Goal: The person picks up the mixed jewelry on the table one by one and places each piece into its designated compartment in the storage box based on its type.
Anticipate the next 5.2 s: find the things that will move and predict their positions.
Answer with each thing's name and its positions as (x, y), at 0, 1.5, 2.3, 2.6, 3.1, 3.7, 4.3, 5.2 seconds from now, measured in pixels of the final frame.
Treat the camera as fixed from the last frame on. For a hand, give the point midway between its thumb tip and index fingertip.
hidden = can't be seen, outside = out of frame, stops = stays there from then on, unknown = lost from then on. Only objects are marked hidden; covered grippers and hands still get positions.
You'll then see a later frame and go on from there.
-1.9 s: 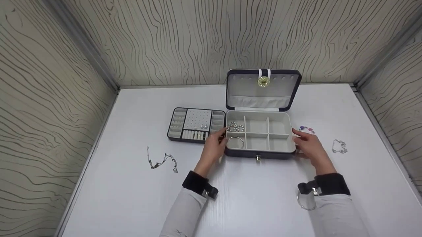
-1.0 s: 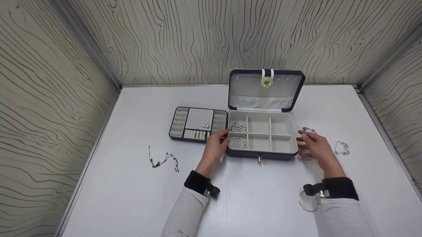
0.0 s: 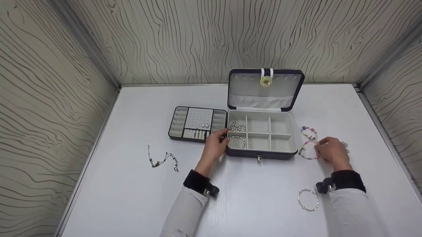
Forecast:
colorful bead bracelet: (309, 143) (313, 145) (309, 130) (292, 124) (268, 115) (259, 118) (258, 125) (256, 127)
right hand: (323, 151) (330, 147) (327, 120) (314, 112) (285, 106) (270, 110) (270, 119) (264, 132)

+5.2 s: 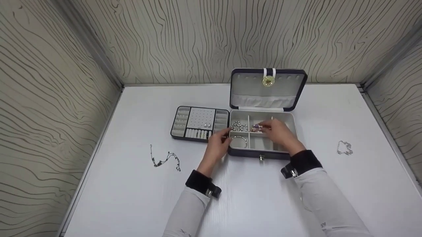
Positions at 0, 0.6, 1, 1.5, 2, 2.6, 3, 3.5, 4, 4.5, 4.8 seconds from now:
silver bangle: (311, 201) (311, 201) (311, 201) (311, 201) (309, 190) (310, 169) (307, 171) (307, 171) (307, 170) (311, 161) (302, 150)
right hand: (266, 132) (297, 140) (308, 169) (313, 193) (313, 186) (308, 172) (306, 177) (307, 177) (308, 175) (310, 165) (302, 155)

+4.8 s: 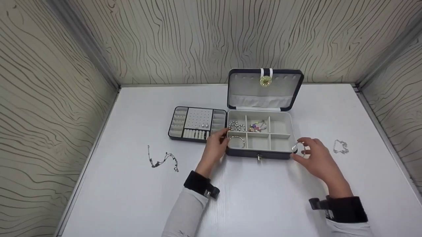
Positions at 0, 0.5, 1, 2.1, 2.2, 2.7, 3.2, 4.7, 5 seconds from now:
silver bangle: (299, 149) (276, 139) (265, 140) (258, 142) stops
right hand: (299, 154) (276, 142) (266, 142) (259, 146) (259, 146) (260, 145) (270, 146) (340, 153) (339, 153)

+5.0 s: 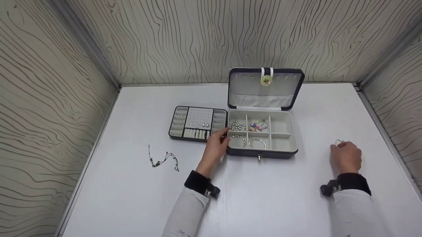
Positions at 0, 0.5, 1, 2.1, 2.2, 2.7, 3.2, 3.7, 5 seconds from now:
thin silver chain bracelet: (340, 143) (338, 142) hidden (327, 143) (328, 146) (319, 137) (312, 138) (301, 133) (291, 129)
left hand: (234, 138) (234, 138) (234, 138) (235, 138) (234, 138) (235, 138) (239, 131) (244, 116) (248, 109)
right hand: (340, 152) (342, 155) (342, 150) (339, 143) (338, 143) (330, 133) (321, 131) (311, 127) (298, 122)

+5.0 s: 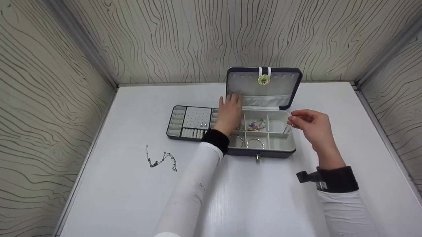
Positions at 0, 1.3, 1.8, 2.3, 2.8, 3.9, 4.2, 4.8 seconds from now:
thin silver chain bracelet: (288, 128) (273, 95) (273, 93) (273, 91) (272, 89) (270, 90) (270, 89) (273, 87)
right hand: (296, 121) (283, 89) (282, 85) (282, 87) (281, 85) (278, 89) stops

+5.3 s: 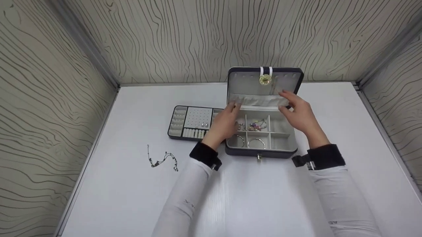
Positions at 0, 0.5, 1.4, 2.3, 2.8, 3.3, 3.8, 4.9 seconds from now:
dark charm chain: (163, 159) (163, 159) (163, 159) (166, 159) (171, 158) (171, 159) (171, 158) (165, 148)
left hand: (243, 117) (215, 133) (170, 155) (163, 158) (174, 159) (176, 161) (175, 157) (168, 141)
right hand: (285, 106) (301, 124) (301, 136) stops

